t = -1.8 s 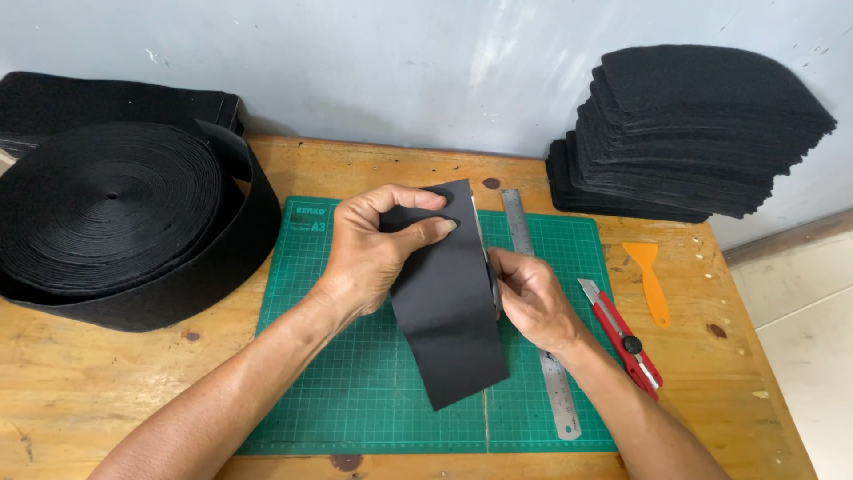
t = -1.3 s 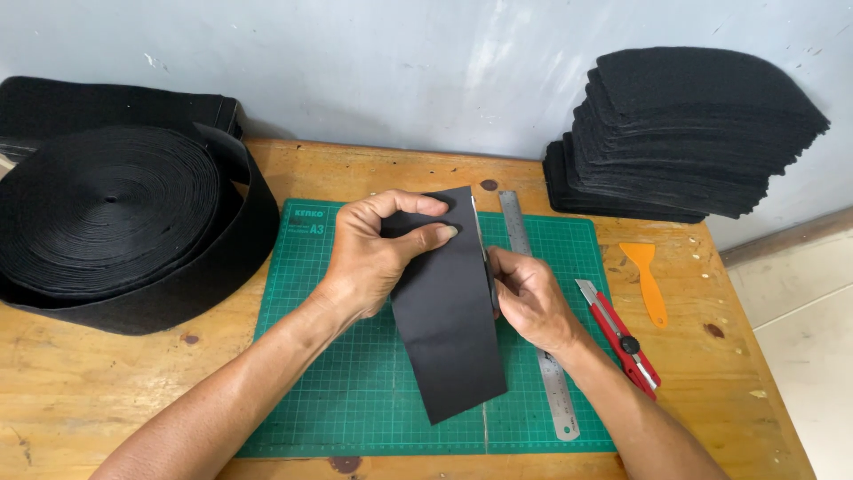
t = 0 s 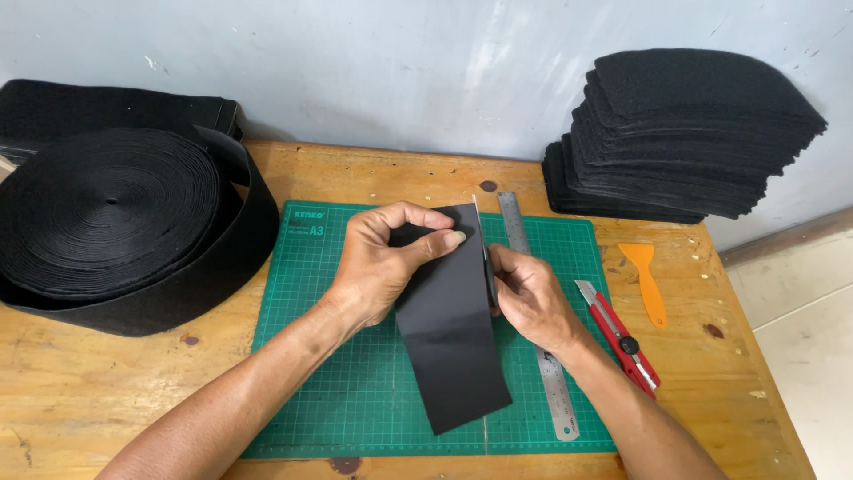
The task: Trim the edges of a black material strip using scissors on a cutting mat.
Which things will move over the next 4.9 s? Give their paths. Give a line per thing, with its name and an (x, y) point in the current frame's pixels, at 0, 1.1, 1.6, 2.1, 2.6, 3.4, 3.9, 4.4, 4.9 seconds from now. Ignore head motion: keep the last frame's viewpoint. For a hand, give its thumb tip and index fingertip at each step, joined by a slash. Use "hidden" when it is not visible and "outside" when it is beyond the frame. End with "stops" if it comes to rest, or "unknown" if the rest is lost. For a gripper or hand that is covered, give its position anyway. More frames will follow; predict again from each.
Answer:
black material strip: (448, 321) (446, 322) (446, 321) (446, 321) (439, 321) (445, 332) (449, 336) (450, 338) (399, 354)
black-handled scissors: (486, 261) (488, 253) (488, 254) (484, 264) (479, 261) (472, 261) (469, 258) (468, 258) (477, 272)
left hand: (459, 239)/(448, 221) (453, 235)/(437, 219) (454, 235)/(438, 219) (456, 237)/(440, 221) (455, 222)/(409, 207) (446, 223)/(446, 227) (443, 223)/(448, 225) stops

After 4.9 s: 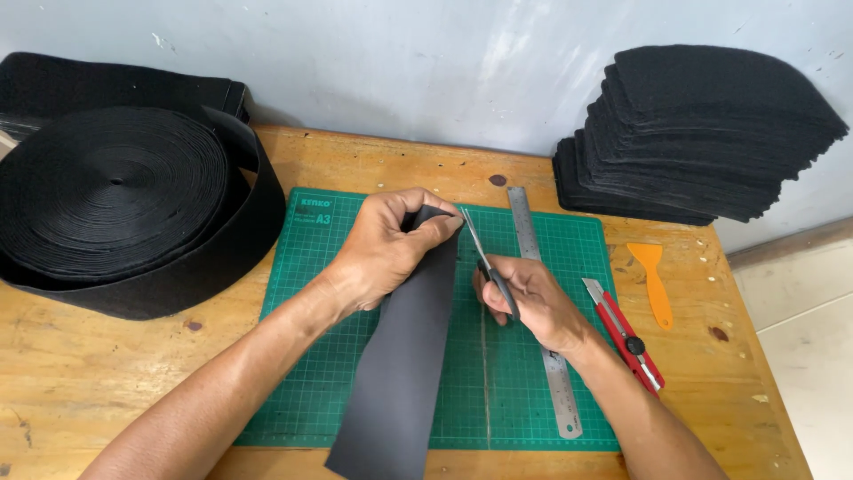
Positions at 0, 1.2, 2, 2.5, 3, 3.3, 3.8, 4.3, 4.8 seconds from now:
black material strip: (407, 347) (392, 353) (376, 348) (409, 350) (380, 314) (391, 307) (405, 315) (421, 319) (439, 305)
black-handled scissors: (488, 267) (485, 270) (491, 248) (477, 252) (560, 209) (628, 207) (611, 204) (516, 231) (479, 265)
left hand: (451, 218)/(458, 214) (447, 219)/(453, 216) (448, 225)/(452, 230) (468, 231)/(464, 236) (414, 152)/(422, 205) (436, 198)/(423, 204) (435, 249)/(421, 221) (451, 242)/(437, 196) (451, 223)/(432, 187)
right hand: (480, 283)/(486, 302) (468, 290)/(489, 309) (478, 280)/(499, 273) (479, 282)/(510, 261) (530, 232)/(542, 238) (596, 216)/(591, 222) (576, 223)/(573, 214) (501, 254)/(505, 247) (467, 289)/(473, 293)

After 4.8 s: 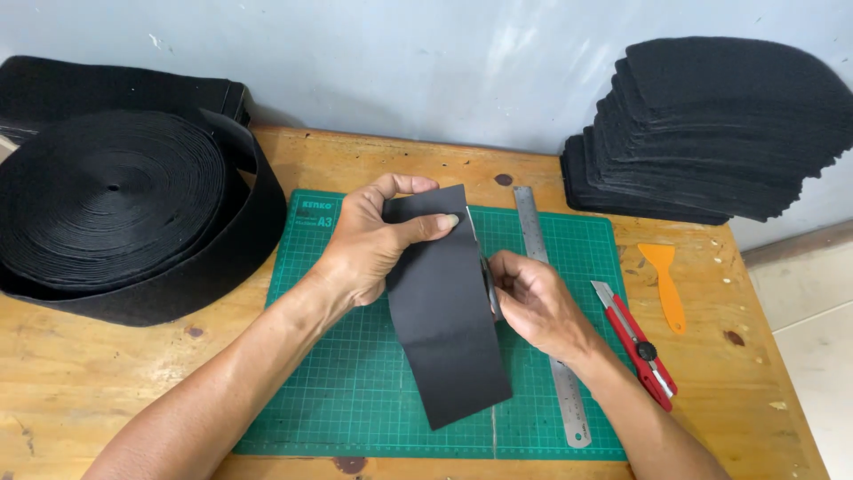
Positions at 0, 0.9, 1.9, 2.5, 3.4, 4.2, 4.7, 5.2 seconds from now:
black material strip: (444, 309) (470, 285) (461, 256) (464, 264) (417, 205) (410, 196) stops
black-handled scissors: (485, 267) (514, 235) (538, 226) (514, 231) (498, 258) (480, 270) stops
left hand: (455, 224)/(436, 187) (502, 336)/(495, 225) (514, 298)/(444, 194) (487, 301)/(483, 266) (448, 217)/(453, 210) (442, 221)/(436, 205) stops
right hand: (472, 291)/(479, 295) (503, 268)/(522, 228) (516, 255)/(543, 220) (496, 258)/(524, 235) (490, 276)/(483, 290) (470, 295)/(476, 309) stops

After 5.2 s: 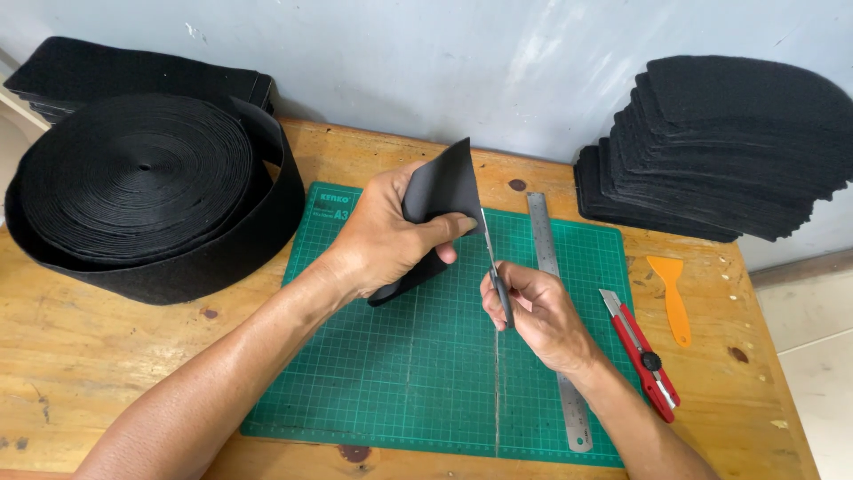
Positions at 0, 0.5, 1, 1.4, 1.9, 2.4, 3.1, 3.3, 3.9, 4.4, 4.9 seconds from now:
black material strip: (436, 197) (436, 196) (442, 206) (443, 208) (443, 205) (446, 208) (451, 216) (450, 216) (450, 212) (439, 202) (465, 237)
black-handled scissors: (496, 272) (495, 272) (496, 272) (499, 275) (506, 269) (501, 269) (501, 272) (501, 269) (506, 265) (496, 277) (543, 241)
left hand: (464, 223)/(464, 206) (466, 220)/(464, 205) (470, 232)/(472, 216) (472, 237)/(473, 221) (478, 225)/(478, 225) (476, 229)/(479, 231) (478, 239)/(481, 242) (480, 242)/(481, 244) (478, 239)/(481, 237) (468, 234)/(465, 217) (488, 270)/(494, 249)
right hand: (480, 292)/(490, 316) (480, 292)/(492, 316) (477, 295)/(487, 316) (483, 297)/(493, 321) (491, 288)/(492, 308) (488, 293)/(495, 313) (484, 296)/(492, 317) (482, 289)/(493, 315) (490, 284)/(498, 313) (481, 300)/(490, 318) (539, 259)/(516, 273)

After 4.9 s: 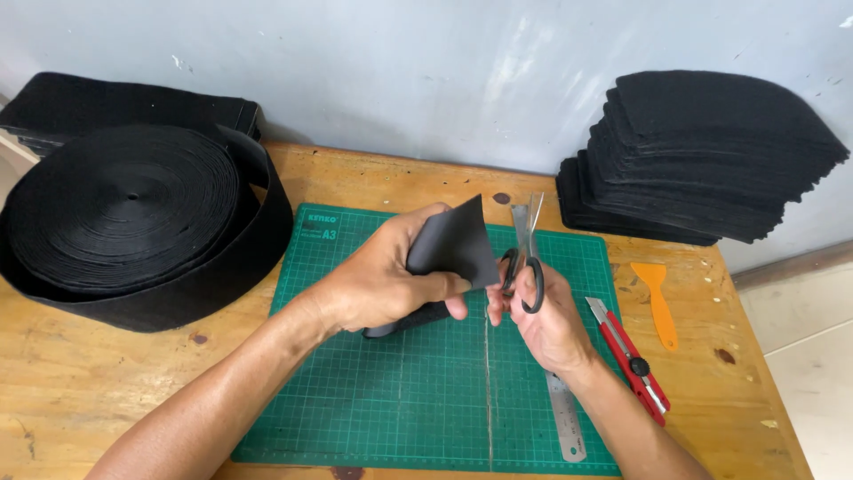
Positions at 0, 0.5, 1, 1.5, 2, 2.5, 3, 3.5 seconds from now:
black material strip: (446, 253) (428, 273) (423, 271) (423, 277) stops
black-handled scissors: (525, 253) (500, 275) (483, 288) (484, 290) (486, 288) (488, 292) (488, 290) (491, 281)
left hand: (470, 285)/(474, 264) (465, 244)/(467, 249) (448, 238)/(438, 228) (454, 242)/(444, 232) (459, 238)/(452, 234) (466, 245)/(459, 238) (466, 245)/(461, 236) (452, 227)/(451, 231)
right hand: (521, 271)/(500, 285) (487, 297)/(485, 309) (467, 311)/(477, 324) (463, 312)/(476, 328) (471, 310)/(476, 328) (472, 309)/(478, 331) (469, 306)/(480, 332) (476, 300)/(484, 324)

